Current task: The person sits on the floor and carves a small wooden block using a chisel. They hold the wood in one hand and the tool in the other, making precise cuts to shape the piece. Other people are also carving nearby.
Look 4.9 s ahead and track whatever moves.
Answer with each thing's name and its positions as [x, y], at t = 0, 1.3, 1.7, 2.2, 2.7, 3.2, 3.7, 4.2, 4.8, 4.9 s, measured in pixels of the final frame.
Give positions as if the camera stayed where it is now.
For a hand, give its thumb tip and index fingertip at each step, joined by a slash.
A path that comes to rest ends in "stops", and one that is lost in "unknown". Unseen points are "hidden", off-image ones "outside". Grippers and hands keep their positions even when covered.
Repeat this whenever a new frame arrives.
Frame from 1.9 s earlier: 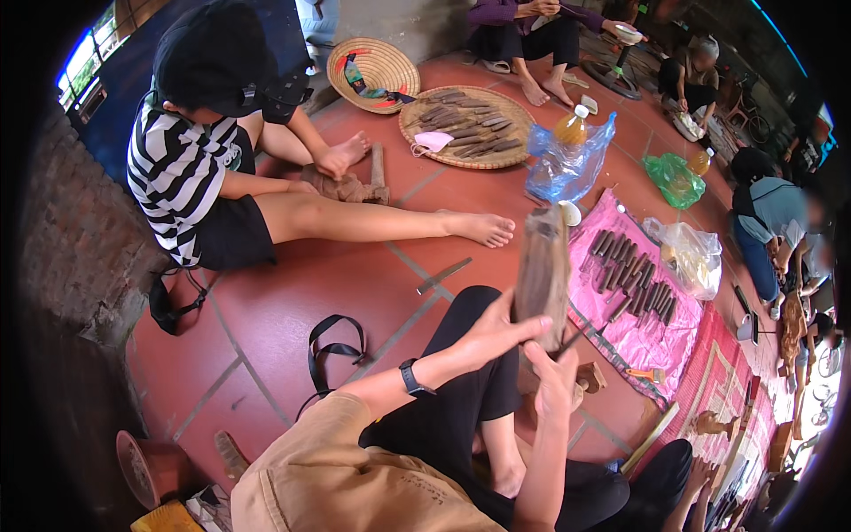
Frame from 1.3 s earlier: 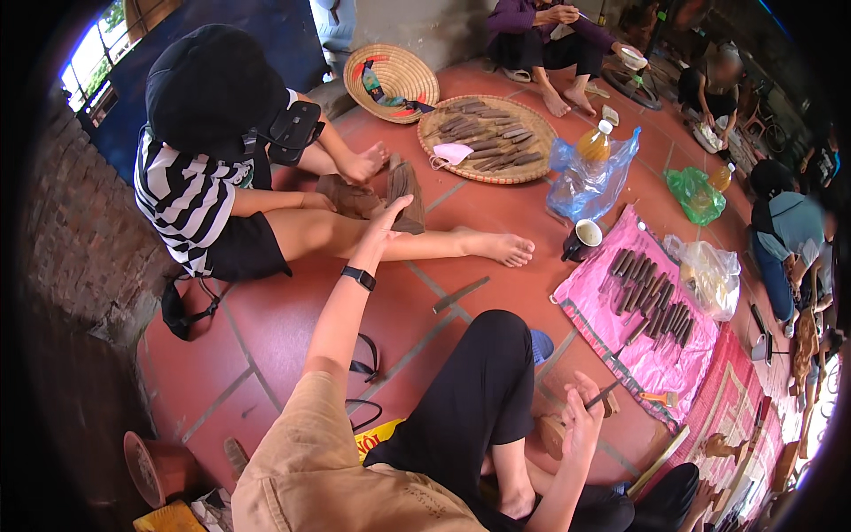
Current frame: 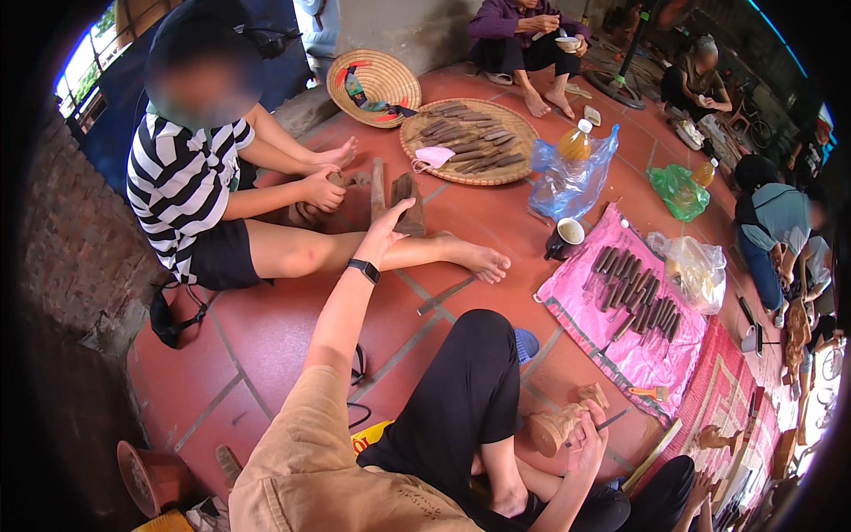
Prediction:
dark wooden block: [407, 203] [395, 197] [384, 194] [382, 190] [391, 211] stops
flat metal chisel: [608, 422] [602, 426] [606, 440] [617, 452] [642, 440] [620, 421] [617, 423] stops
left hand: [412, 200]/[407, 201] [403, 201]/[387, 203] [393, 212]/[379, 210] [394, 209]/[382, 208] [598, 359]/[597, 353] [559, 423]/[559, 399] [571, 390]/[556, 389] [574, 405]/[563, 397] [566, 396]/[561, 390] [568, 391]/[562, 385]
right hand: [586, 416]/[592, 402] [578, 423]/[582, 411] [587, 432]/[591, 420] [608, 436]/[609, 426] [657, 432]/[642, 416] [607, 417]/[606, 415] [605, 417]/[604, 416] stops

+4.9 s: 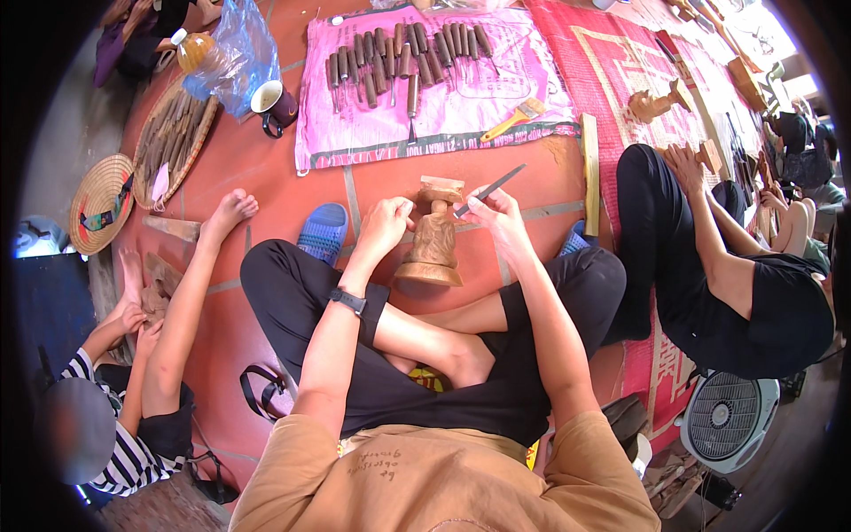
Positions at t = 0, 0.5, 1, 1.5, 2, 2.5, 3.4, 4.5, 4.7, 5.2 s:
flat metal chisel: [489, 190] [432, 178] [429, 185] [434, 185] [432, 195] [439, 178] [436, 181] [444, 200] [449, 183] [442, 194]
left hand: [417, 208]/[413, 206] [439, 280]/[419, 241] [444, 280]/[425, 242] [441, 280]/[424, 245] [441, 280]/[426, 250] stops
right hand: [471, 201]/[470, 198] [425, 206]/[428, 200] [426, 213]/[429, 206] [427, 210]/[428, 202] [429, 213]/[428, 205] [430, 208]/[430, 198] [429, 208]/[432, 204] [434, 219]/[432, 205] [434, 204]/[436, 194] [436, 208]/[434, 192]

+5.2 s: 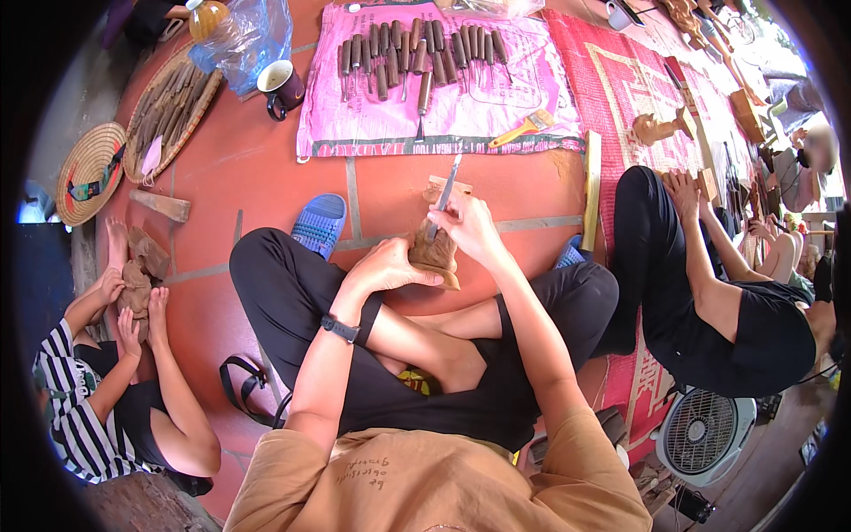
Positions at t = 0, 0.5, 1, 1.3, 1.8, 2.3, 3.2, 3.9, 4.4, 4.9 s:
flat metal chisel: [445, 196] [451, 184] [457, 197] [459, 197] [467, 188] [434, 196] [440, 178] [467, 188] [442, 179] [363, 100]
left hand: [439, 283]/[423, 253] [440, 284]/[423, 253] [438, 282]/[420, 251] [439, 283]/[420, 251] [440, 284]/[423, 252] [440, 283]/[425, 253] [440, 283]/[422, 259] [433, 277]/[414, 248] [448, 179]/[451, 180] [352, 83]/[362, 91]
right hand: [438, 209]/[437, 193] [437, 199]/[436, 185] [440, 210]/[443, 209] [443, 206]/[438, 190] [449, 204]/[444, 193] [425, 214]/[432, 207] [430, 200]/[437, 191] [454, 195]/[448, 188] [446, 201]/[443, 194] [506, 167]/[503, 166]

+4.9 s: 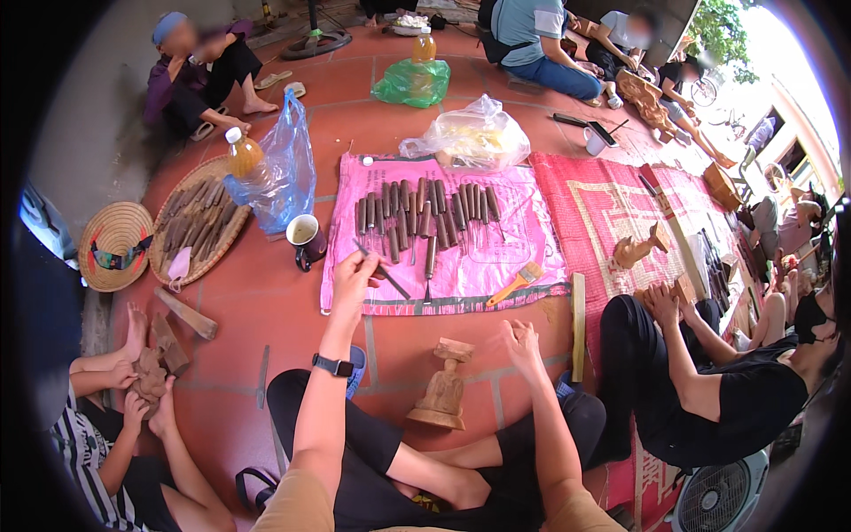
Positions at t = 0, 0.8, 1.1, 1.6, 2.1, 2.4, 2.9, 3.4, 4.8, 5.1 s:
flat metal chisel: [382, 270] [350, 276] [360, 276] [362, 278] [363, 277] [363, 277] [356, 271] [458, 324] [489, 345] [487, 347]
left hand: [373, 255]/[381, 261] [342, 263]/[352, 268] [353, 265]/[361, 269] [355, 265]/[364, 271] [357, 264]/[366, 271] [356, 265]/[366, 271] [348, 259]/[356, 261] [454, 312]/[454, 310] [423, 374]/[424, 364] [418, 371]/[423, 364]
right hand: [502, 323]/[499, 321] [472, 115]/[483, 113] [478, 118]/[487, 119] [434, 152]/[448, 150] [418, 146]/[415, 135] [433, 174]/[441, 162] [468, 175]/[466, 169] [463, 355]/[468, 333] [468, 355]/[471, 353] [468, 358]/[471, 355]

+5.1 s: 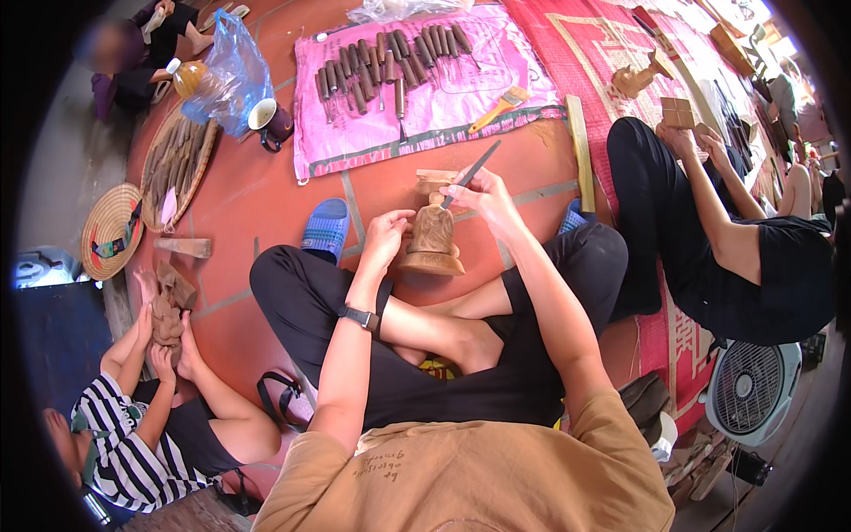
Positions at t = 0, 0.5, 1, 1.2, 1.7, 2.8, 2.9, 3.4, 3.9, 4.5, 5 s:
flat metal chisel: [472, 173] [466, 176] [423, 181] [423, 185] [424, 187] [421, 183] [421, 185] [421, 180] [415, 188] [402, 193] [411, 185]
left hand: [407, 218]/[414, 211] [386, 208]/[390, 199] [449, 254]/[417, 237] [457, 251]/[421, 234] [457, 251]/[426, 237] [453, 250]/[424, 231] [453, 249]/[423, 231] [454, 248]/[422, 233] [447, 248]/[420, 233] stops
right hand: [452, 187]/[456, 185] [441, 197]/[446, 192] [420, 205]/[420, 200] [420, 207]/[421, 203] [422, 206]/[424, 202] [419, 205]/[422, 202] [420, 207]/[422, 204] [422, 205]/[423, 201] [415, 209]/[418, 205] stops

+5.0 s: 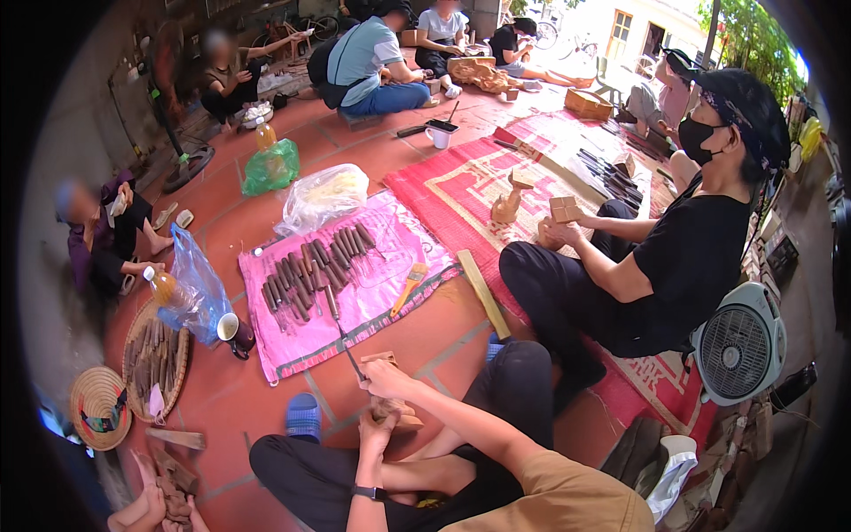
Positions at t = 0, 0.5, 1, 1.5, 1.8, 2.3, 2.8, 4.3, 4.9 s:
flat metal chisel: [358, 371] [362, 369] [359, 362] [415, 375] [409, 385] [401, 386] [401, 385] [424, 356] [420, 351]
carved wooden figurine: [388, 403] [391, 402] [391, 400] [389, 394] [388, 395] [384, 398] [383, 395] [387, 382] [387, 382]
left hand: [399, 411]/[378, 408] [399, 412]/[380, 408] [399, 410]/[379, 406] [399, 403]/[368, 389] [401, 408]/[367, 397] [390, 402]/[368, 401] [378, 394]/[378, 393] [365, 374]/[374, 369] [373, 379]/[375, 373]
right hand: [364, 384]/[366, 380] [366, 385]/[367, 381] [364, 381]/[366, 375] [399, 378]/[396, 372] [390, 381]/[385, 374] [387, 382]/[381, 376] [386, 378]/[379, 371] [412, 348]/[402, 346] [404, 360]/[402, 360]

